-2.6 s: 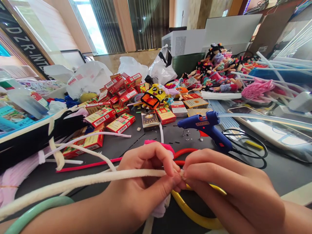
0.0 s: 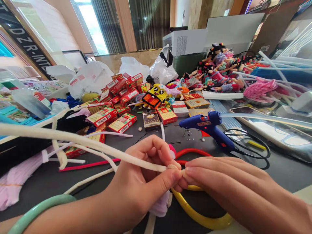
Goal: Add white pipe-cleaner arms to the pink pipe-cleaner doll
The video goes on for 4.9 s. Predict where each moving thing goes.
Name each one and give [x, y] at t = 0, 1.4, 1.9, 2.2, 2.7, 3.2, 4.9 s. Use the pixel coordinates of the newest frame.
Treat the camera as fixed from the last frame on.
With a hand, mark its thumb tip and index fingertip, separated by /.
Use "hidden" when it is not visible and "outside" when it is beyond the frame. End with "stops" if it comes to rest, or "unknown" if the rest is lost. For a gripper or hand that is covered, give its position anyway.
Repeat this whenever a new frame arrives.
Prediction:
twisted white pipe cleaner: [163, 169] [166, 170] [167, 171] [167, 171] [168, 169] [169, 173] [167, 178]
left hand: [185, 171]/[171, 167] [185, 173]/[174, 169] [185, 174]/[174, 171] [187, 172]/[173, 169] [190, 171]/[176, 170] [200, 189]/[180, 175] [187, 184]/[174, 175]

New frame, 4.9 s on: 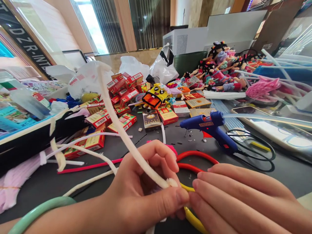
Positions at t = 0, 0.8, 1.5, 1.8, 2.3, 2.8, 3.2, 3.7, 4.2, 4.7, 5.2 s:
twisted white pipe cleaner: [168, 184] [170, 179] [173, 178] [174, 172] [175, 163] [179, 161] [181, 162] [181, 165] [179, 160] [182, 160] [184, 161]
left hand: [190, 191]/[176, 181] [189, 192]/[171, 182] [189, 186]/[172, 180] [191, 185]/[173, 172] [184, 171]/[177, 162] [188, 179]/[182, 159] [195, 175]/[187, 155] [197, 172]/[188, 167] [195, 177]/[183, 151] [196, 176]/[181, 162] [204, 184]/[188, 168]
right hand: [207, 208]/[182, 208] [199, 181]/[190, 198] [183, 200]/[192, 204] [183, 187]/[193, 196] [180, 173]/[197, 186] [180, 165]/[194, 178] [188, 167]/[199, 184] [187, 169]/[193, 186] [184, 171]/[193, 190] [181, 186]/[195, 200] [182, 183]/[195, 196]

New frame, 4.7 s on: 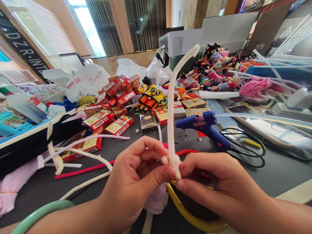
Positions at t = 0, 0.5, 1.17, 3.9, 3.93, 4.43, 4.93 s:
twisted white pipe cleaner: [173, 159] [175, 160] [161, 153] [136, 139] [136, 139] [131, 135] [135, 131]
red and yellow scissors: [178, 194] [178, 194] [178, 194] [207, 154] [207, 154] hidden [207, 151]
left hand: [184, 173]/[171, 161] [191, 180]/[177, 166] [168, 162]/[161, 159] [155, 151]/[149, 152] [155, 151]/[149, 151] [152, 145]/[145, 150] [149, 138]/[146, 143]
right hand: [173, 184]/[186, 196] [174, 181]/[186, 192] [196, 192]/[194, 184] [220, 169]/[204, 138] [220, 169]/[204, 138] [218, 155]/[228, 157] [198, 173]/[206, 135]

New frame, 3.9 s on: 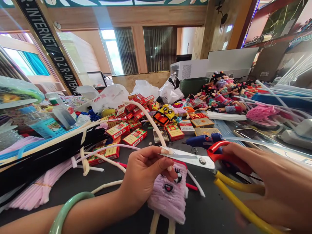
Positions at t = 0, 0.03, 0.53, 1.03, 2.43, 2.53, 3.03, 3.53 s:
twisted white pipe cleaner: [165, 150] [165, 150] [163, 146] [163, 144] [160, 148] [160, 147] [161, 144] [171, 155]
red and yellow scissors: [215, 166] [215, 166] [217, 162] [215, 163] [205, 167] [205, 167] [209, 158] [199, 166]
left hand: [180, 158]/[173, 160] [179, 158]/[172, 160] [179, 154]/[171, 158] [174, 149]/[170, 153] [168, 152]/[164, 162] [169, 152]/[164, 159] [170, 147]/[168, 150] [184, 164]/[176, 162]
right hand: [229, 186]/[213, 156] [229, 186]/[213, 156] [224, 167]/[234, 173] [209, 186]/[215, 153] [204, 191]/[223, 192] [204, 192]/[223, 192] [204, 177]/[223, 174] [197, 183]/[209, 178]

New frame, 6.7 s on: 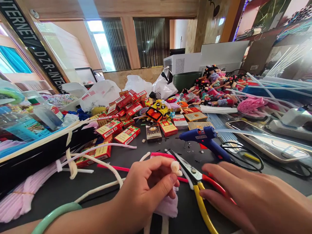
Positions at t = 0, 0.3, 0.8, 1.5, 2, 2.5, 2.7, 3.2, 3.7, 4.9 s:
twisted white pipe cleaner: [175, 168] [178, 174] [182, 183] [179, 179] [185, 183] hidden hidden hidden [188, 179] [190, 177]
pink pipe-cleaner doll: [165, 189] [165, 189] [165, 189] [165, 189] [165, 189] [165, 189] [165, 189] [165, 189] [165, 181] [164, 182]
left hand: [180, 177]/[179, 181] [189, 187]/[186, 206] [188, 186]/[190, 200] [186, 188]/[183, 178] [184, 185]/[186, 199] [183, 187]/[186, 200] [183, 192]/[186, 207] [187, 195]/[188, 212] [173, 175]/[170, 166] [178, 181]/[168, 152]
right hand: [204, 184]/[204, 179] [189, 187]/[182, 188] [200, 184]/[179, 189] [190, 177]/[184, 185] [189, 179]/[186, 190] [187, 182]/[184, 194] [188, 178]/[186, 196] [191, 183]/[187, 197] [198, 176]/[195, 182] [204, 165]/[207, 172]

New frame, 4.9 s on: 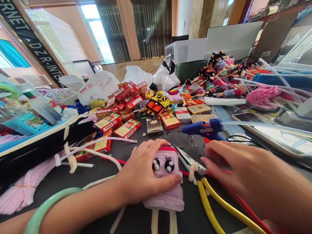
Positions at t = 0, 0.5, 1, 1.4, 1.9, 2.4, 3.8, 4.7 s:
pink pipe-cleaner doll: [165, 178] [164, 173] [161, 159] [161, 157] [161, 159] stops
blue hot glue gun: [207, 129] [209, 131] [236, 127] [239, 152] [234, 154] [235, 155] [236, 155] [237, 155]
left hand: [181, 177]/[169, 147] [176, 166]/[166, 145] [168, 151]/[159, 132] [164, 148]/[158, 131] [164, 152]/[157, 133] [166, 152]/[160, 133] stops
right hand: [209, 160]/[212, 167] [210, 146]/[218, 140] [216, 147]/[214, 147] [214, 169]/[210, 167] [214, 172]/[211, 174] [215, 172]/[211, 172] [217, 173]/[211, 174] [219, 174]/[212, 177]

